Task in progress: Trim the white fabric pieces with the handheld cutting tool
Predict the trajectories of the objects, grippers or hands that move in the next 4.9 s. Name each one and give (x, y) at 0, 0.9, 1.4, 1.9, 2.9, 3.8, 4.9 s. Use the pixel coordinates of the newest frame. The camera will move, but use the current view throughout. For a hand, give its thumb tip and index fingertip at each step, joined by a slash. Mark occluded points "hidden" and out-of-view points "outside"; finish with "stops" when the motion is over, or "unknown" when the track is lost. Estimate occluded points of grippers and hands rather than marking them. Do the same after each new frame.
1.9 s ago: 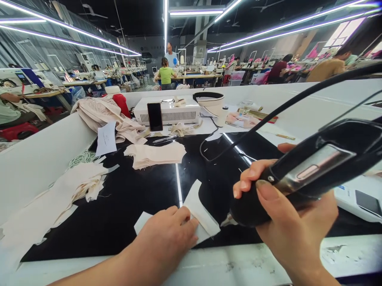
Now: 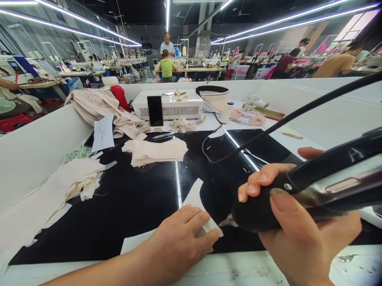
white fabric piece: (190, 211) (201, 216) (208, 226) (199, 242) (204, 246) (207, 243) (205, 236)
left hand: (216, 240)/(218, 231) (222, 249)/(224, 237) (235, 281)/(224, 242) (206, 226)/(205, 222) (210, 247)/(212, 230) (214, 250)/(216, 233) (202, 228)/(203, 222)
right hand: (264, 181)/(297, 153) (250, 170)/(289, 143) (254, 184)/(285, 153) (258, 188)/(289, 159) (258, 185)/(293, 156) (241, 171)/(273, 152) (234, 166)/(270, 144)

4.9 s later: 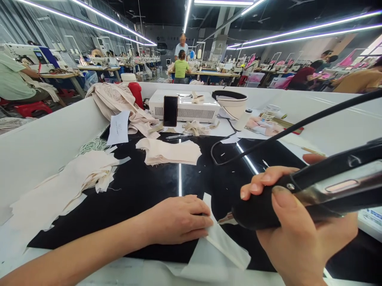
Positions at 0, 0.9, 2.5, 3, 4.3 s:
white fabric piece: (214, 242) (215, 244) (159, 170) (166, 148) (170, 152)
left hand: (212, 233)/(211, 227) (209, 231)/(211, 227) (149, 142)/(147, 145) (157, 151)/(154, 151) (102, 153)/(98, 149)
right hand: (261, 177)/(302, 158) (253, 167)/(289, 158) (168, 164)/(164, 171) (181, 156)/(180, 150) (187, 184)/(173, 185)

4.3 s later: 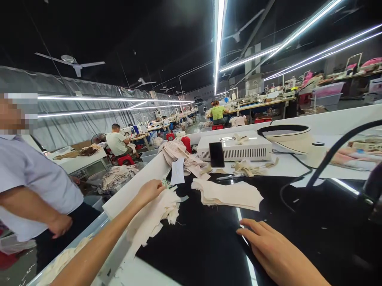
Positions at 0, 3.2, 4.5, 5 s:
black handheld cutting tool: (371, 197) (371, 197) (354, 207) (381, 197)
white fabric piece: (150, 213) (233, 255) (248, 282) outside
left hand: (169, 189)/(166, 186) (232, 245)/(234, 236) outside outside
right hand: (256, 237)/(237, 235) (258, 228)/(256, 238) (313, 238)/(326, 200) (292, 188)/(340, 190)

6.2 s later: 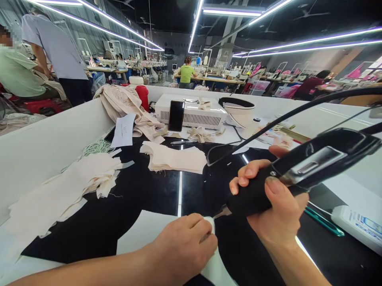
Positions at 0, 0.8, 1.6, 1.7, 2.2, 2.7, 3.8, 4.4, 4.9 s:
black handheld cutting tool: (295, 173) (299, 174) (299, 176) (298, 176) (307, 176) (298, 179) (285, 177) outside outside
white fabric piece: (170, 237) (169, 236) (167, 236) (167, 237) (167, 236) (167, 237) (167, 238) (165, 224) (164, 223)
left hand: (208, 239)/(204, 248) (208, 241)/(203, 251) (216, 246)/(211, 238) (216, 246)/(212, 235) (216, 246)/(213, 234) (216, 245)/(214, 234) (208, 237)/(210, 231) (224, 258)/(225, 244) (225, 266)/(222, 248)
right hand: (261, 172)/(270, 151) (264, 173)/(271, 150) (260, 177)/(269, 156) (260, 179)/(268, 156) (267, 176)/(276, 151) (254, 177)/(266, 158) (243, 180)/(263, 160) (326, 229)/(330, 193) (322, 242)/(329, 205)

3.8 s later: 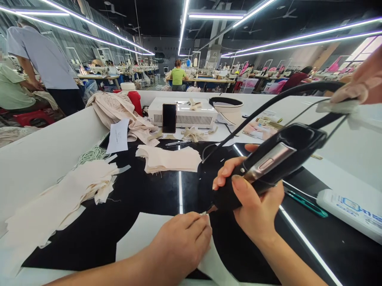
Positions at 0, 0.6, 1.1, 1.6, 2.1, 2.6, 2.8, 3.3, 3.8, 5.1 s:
black handheld cutting tool: (266, 167) (357, 205) (355, 218) (360, 215) (353, 207) (356, 215) (357, 214) (349, 221) (345, 207) (340, 214)
white fabric piece: (167, 237) (164, 223) (164, 223) (164, 224) (164, 227) (164, 224) (165, 225) (169, 223) (171, 228) (169, 224)
left hand: (206, 231)/(208, 226) (221, 249)/(221, 236) (223, 257)/(219, 241) (223, 255)/(221, 243) (226, 259)/(222, 246) (226, 254)/(223, 242) (221, 250)/(221, 245) (218, 249)/(215, 246) (224, 257)/(216, 254) (219, 248)/(214, 248)
right hand: (227, 173)/(244, 153) (292, 206)/(298, 177) (290, 217)/(298, 187) (295, 212)/(304, 184) (283, 204)/(295, 182) (290, 212)/(298, 186) (291, 213)/(300, 184) (297, 214)/(310, 184) (282, 205)/(297, 178) (280, 212)/(292, 185)

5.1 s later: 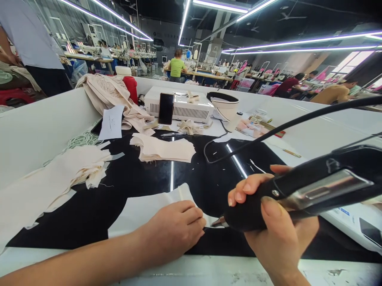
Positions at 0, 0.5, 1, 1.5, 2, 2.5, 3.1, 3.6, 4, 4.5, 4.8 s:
black handheld cutting tool: (307, 191) (318, 195) (296, 178) (273, 161) (259, 153) (251, 153) (250, 160) (249, 165) (268, 164) (269, 176) (286, 185)
white fabric piece: (160, 209) (159, 208) (188, 204) (173, 216) (172, 215) (168, 216) (166, 217) (166, 219) (176, 212) (172, 211) (171, 211)
left hand: (205, 229)/(201, 230) (203, 228)/(200, 228) (192, 206)/(192, 209) (185, 200)/(188, 201) (192, 215)/(197, 199) (190, 216)/(195, 198) (189, 219)/(203, 189) (187, 219)/(206, 189) (181, 213)/(184, 212) (165, 195)/(184, 197) (177, 193)/(188, 193)
right hand: (261, 191)/(273, 170) (271, 192)/(283, 172) (253, 172)/(270, 168) (248, 159)/(258, 156) (238, 156)/(245, 156) (229, 159)/(237, 159) (225, 165)/(236, 163) (224, 170)/(235, 168) (239, 167)/(251, 163) (236, 173)/(247, 175) (245, 184)/(251, 179)

